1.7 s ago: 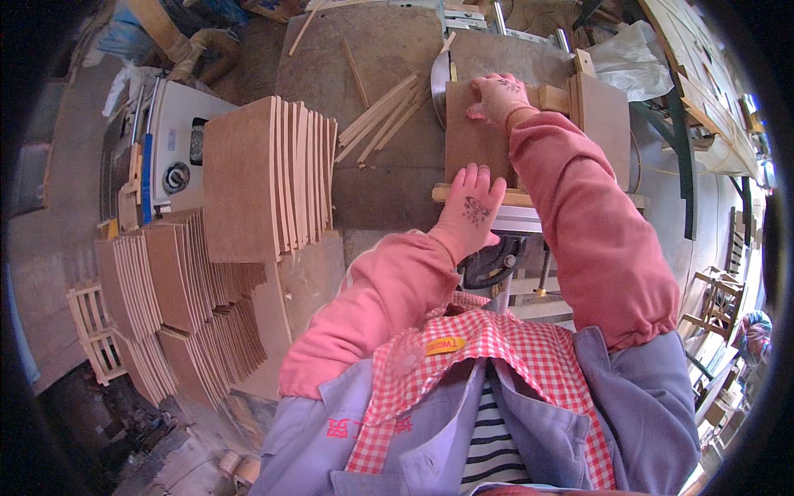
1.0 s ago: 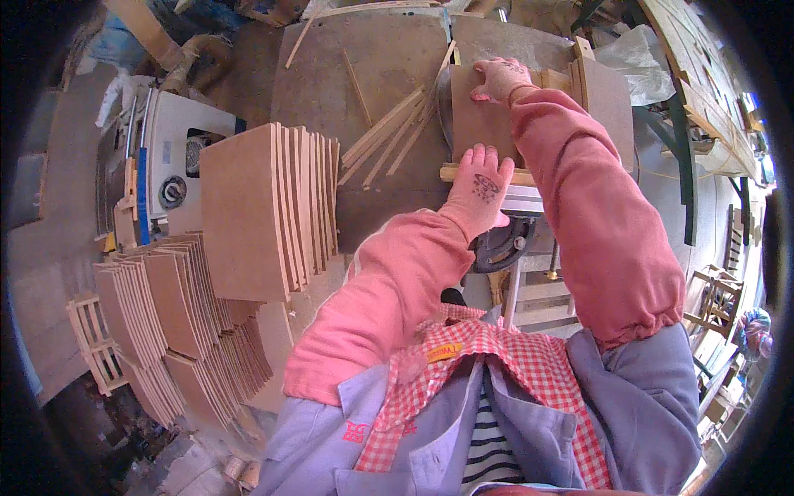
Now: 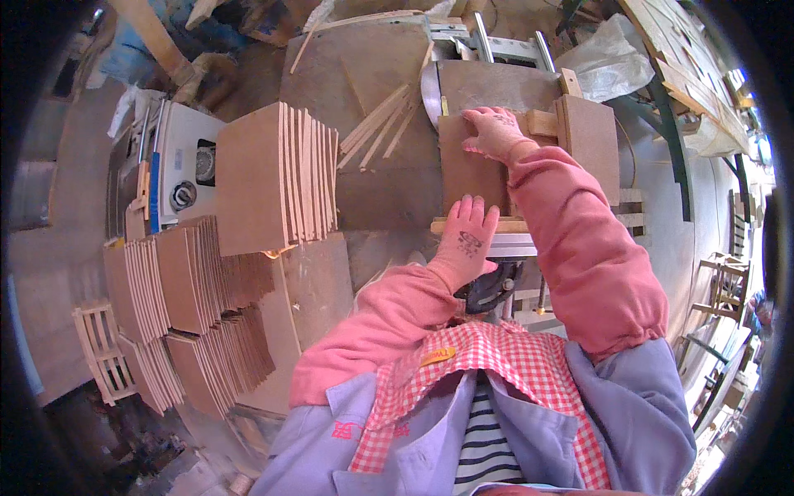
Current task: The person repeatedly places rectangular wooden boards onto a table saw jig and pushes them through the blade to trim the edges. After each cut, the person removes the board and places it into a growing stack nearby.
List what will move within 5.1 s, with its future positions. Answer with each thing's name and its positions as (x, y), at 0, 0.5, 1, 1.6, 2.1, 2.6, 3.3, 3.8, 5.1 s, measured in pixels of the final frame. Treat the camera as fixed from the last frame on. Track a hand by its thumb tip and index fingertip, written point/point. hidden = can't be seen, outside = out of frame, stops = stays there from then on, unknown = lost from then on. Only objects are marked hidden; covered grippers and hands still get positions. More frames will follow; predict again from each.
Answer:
brown rectangular wooden board: (474, 167) (467, 202) (423, 192) (236, 144) (246, 183) stops
brown rectangular wooden board: (593, 146) (593, 146) (593, 146) (596, 191) (601, 187) (473, 203) (473, 211) (471, 208) (467, 151)
sliding saw table with wooden jig and clamp: (538, 124) (547, 166) (547, 166) (547, 166) (547, 166) (547, 166) (547, 166) (547, 166) (537, 104)
left hand: (492, 265)/(492, 207) (451, 235)/(430, 238) (416, 224)/(408, 235) (218, 215)/(220, 226) (197, 214)/(198, 225) (434, 228)/(436, 234) (452, 234)/(434, 223) (488, 289)/(474, 238) (494, 247)/(492, 186)
right hand: (471, 144)/(470, 112) (607, 206)/(617, 187) (608, 211)/(609, 200) (615, 208)/(615, 200) (631, 207)/(623, 196) (502, 216)/(499, 213) (476, 177)/(475, 157) (464, 184)/(467, 159) (461, 127)/(462, 104)

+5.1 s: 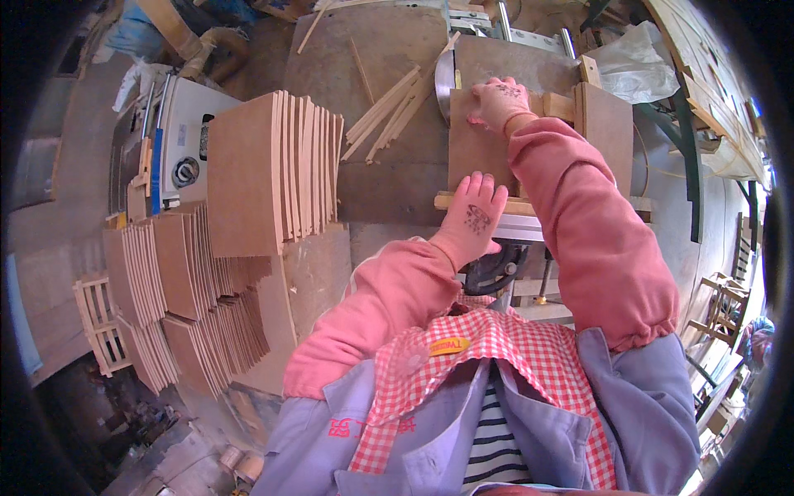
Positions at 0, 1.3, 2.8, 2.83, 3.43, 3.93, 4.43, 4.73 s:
brown rectangular wooden board: (479, 146) (480, 98) (442, 197) (431, 195) (231, 161) (233, 173) stops
brown rectangular wooden board: (609, 133) (609, 133) (609, 133) (609, 133) (622, 210) (475, 204) (382, 164) (393, 148)
sliding saw table with wooden jig and clamp: (557, 107) (550, 59) (561, 177) stops
bunch of thin wooden offcut strips: (387, 113) (387, 113) (387, 113) (387, 113) (387, 113) (387, 113) (406, 93) (405, 84)
left hand: (498, 249)/(501, 187) (503, 188)/(502, 132) (420, 244)/(410, 250) (402, 245)/(392, 253) (201, 211)/(204, 223) (451, 250)/(450, 246) (377, 197)/(371, 214) (377, 176)/(371, 193)
right hand: (475, 121)/(477, 96) (475, 73)/(476, 52) (616, 230)/(616, 219) (617, 229)/(617, 219) (647, 235)/(639, 225) (510, 228)/(502, 223) (494, 248)/(491, 237) (498, 247)/(492, 237)

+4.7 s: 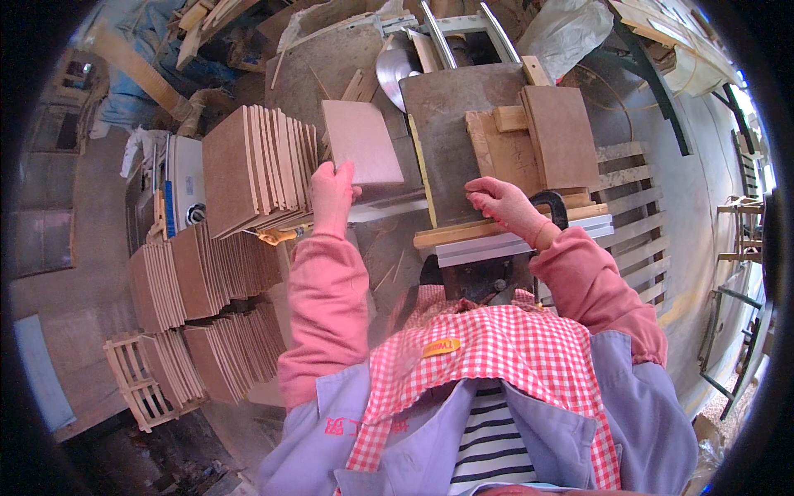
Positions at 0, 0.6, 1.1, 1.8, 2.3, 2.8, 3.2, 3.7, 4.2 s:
brown rectangular wooden board: (362, 143) (429, 174) (450, 177) (450, 170) (445, 148) (441, 126) (438, 109) (434, 93) (430, 85)
sliding saw table with wooden jig and clamp: (511, 119) (511, 119) (511, 119) (511, 119) (497, 88) (488, 65) (480, 48) (472, 34) (470, 27)
bunch of thin wooden offcut strips: (356, 87) (330, 103) stops
left hand: (347, 161)/(346, 177) (411, 204)/(414, 210) (437, 210)/(428, 227) (487, 265)/(475, 206) (481, 236)/(468, 180) (477, 205)/(461, 150) (473, 181)/(455, 129) (467, 159)/(451, 113) (466, 148)/(448, 105)
right hand: (473, 198)/(467, 193) (501, 179)/(492, 172) (460, 142)/(457, 124) (436, 150)/(438, 127) (431, 131)/(431, 108) (427, 107)/(427, 86) (423, 89)/(422, 70) (419, 75)/(417, 56) (417, 68)/(415, 48)

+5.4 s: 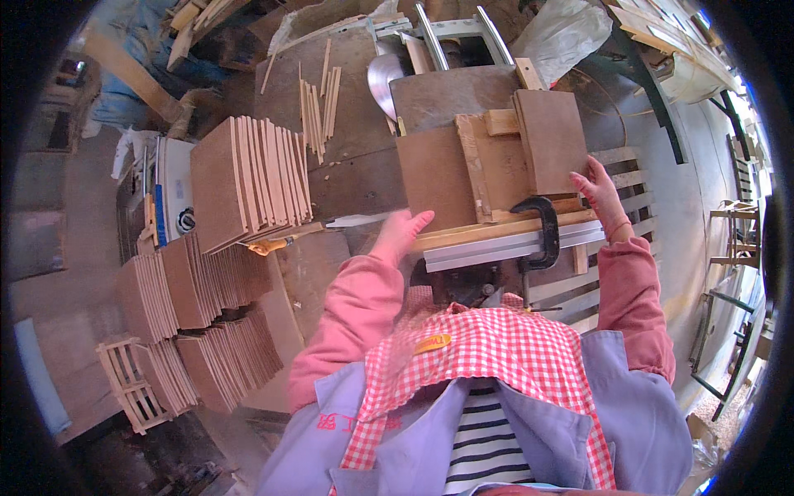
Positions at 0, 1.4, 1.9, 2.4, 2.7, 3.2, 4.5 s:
brown rectangular wooden board: (437, 180) (211, 188) stops
brown rectangular wooden board: (553, 140) (563, 137) (436, 165) (434, 180) (442, 179) (442, 180) (430, 131)
sliding saw table with wooden jig and clamp: (502, 123) (502, 123) (502, 123) (502, 123) (502, 123) (502, 123) (486, 75)
left hand: (429, 212)/(416, 223) (176, 224)/(177, 238) (391, 203)/(404, 213) (417, 210)/(417, 215) (427, 212)/(421, 218) (432, 216)/(411, 213) (470, 216)/(458, 160)
right hand: (574, 173)/(582, 155) (609, 161)/(603, 159) (480, 185)/(475, 184) (490, 166)/(492, 167) (476, 147)/(472, 131) (427, 160)/(429, 136) (419, 113)/(419, 93)

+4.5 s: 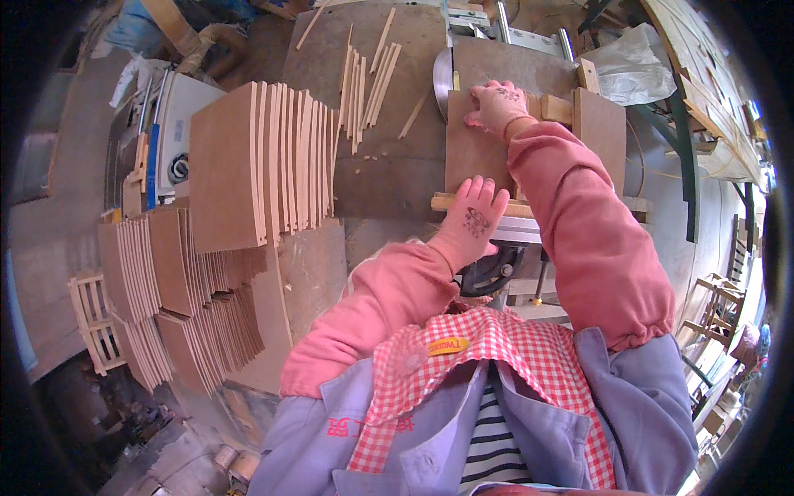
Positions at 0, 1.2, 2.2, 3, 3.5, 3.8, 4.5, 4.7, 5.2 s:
brown rectangular wooden board: (478, 145) (476, 93) (479, 187) (412, 185) (319, 163) (194, 155) (220, 170) stops
brown rectangular wooden board: (603, 134) (603, 134) (603, 134) (603, 134) (596, 204) (602, 206) (507, 213) (477, 203) (477, 214)
sliding saw table with wooden jig and clamp: (556, 110) (550, 61) (559, 156) (561, 174) stops
left hand: (496, 249)/(503, 191) (502, 187)/(506, 131) (488, 291)/(497, 241) (398, 220)/(393, 229) (285, 235)/(278, 262) (159, 217)/(173, 222) (423, 232)/(427, 234) (437, 221)/(434, 228) (448, 234)/(442, 237)
right hand: (472, 123)/(477, 100) (471, 72)/(474, 51) (578, 170)/(600, 142) (599, 234)/(607, 216) (601, 229)/(603, 217) (623, 222)/(617, 216) (541, 229)/(530, 223) (505, 225)/(499, 224) (528, 186)/(529, 167)

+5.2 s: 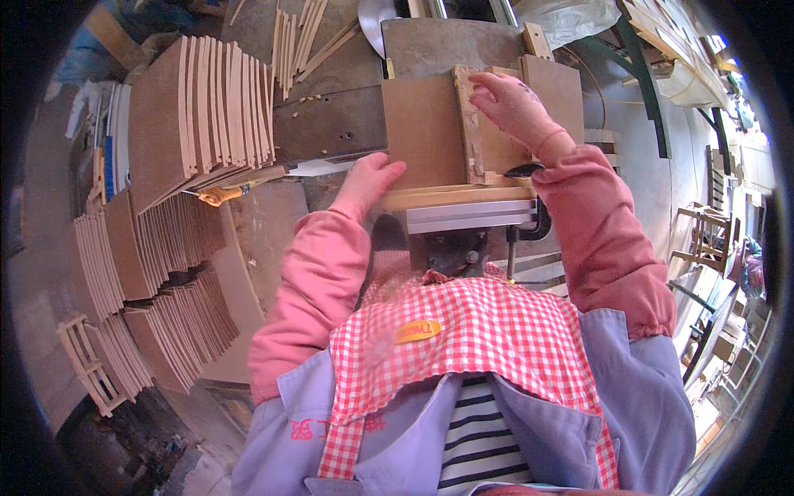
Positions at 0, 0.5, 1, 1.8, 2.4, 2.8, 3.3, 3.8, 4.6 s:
brown rectangular wooden board: (424, 131) (425, 132) (423, 117) (418, 81) (413, 51) (411, 39) (412, 38) (422, 97) (374, 129)
sliding saw table with wooden jig and clamp: (507, 76) (507, 76) (499, 64) (490, 32) (484, 6) outside outside (497, 51) (497, 86)
left hand: (401, 166)/(396, 172) (409, 169)/(388, 157) (456, 225)/(454, 159) (454, 177)/(448, 113) (451, 136)/(443, 75) (449, 116)/(441, 58) (448, 117)/(439, 62) (455, 199)/(449, 133) (363, 157)/(358, 165)
right hand: (473, 96)/(471, 81) (412, 106)/(420, 83) (411, 93)/(417, 71) (408, 58)/(412, 40) (406, 30)/(408, 13) (405, 18)/(406, 1) (405, 18)/(406, 2) (416, 69)/(413, 47) (561, 152)/(571, 137)

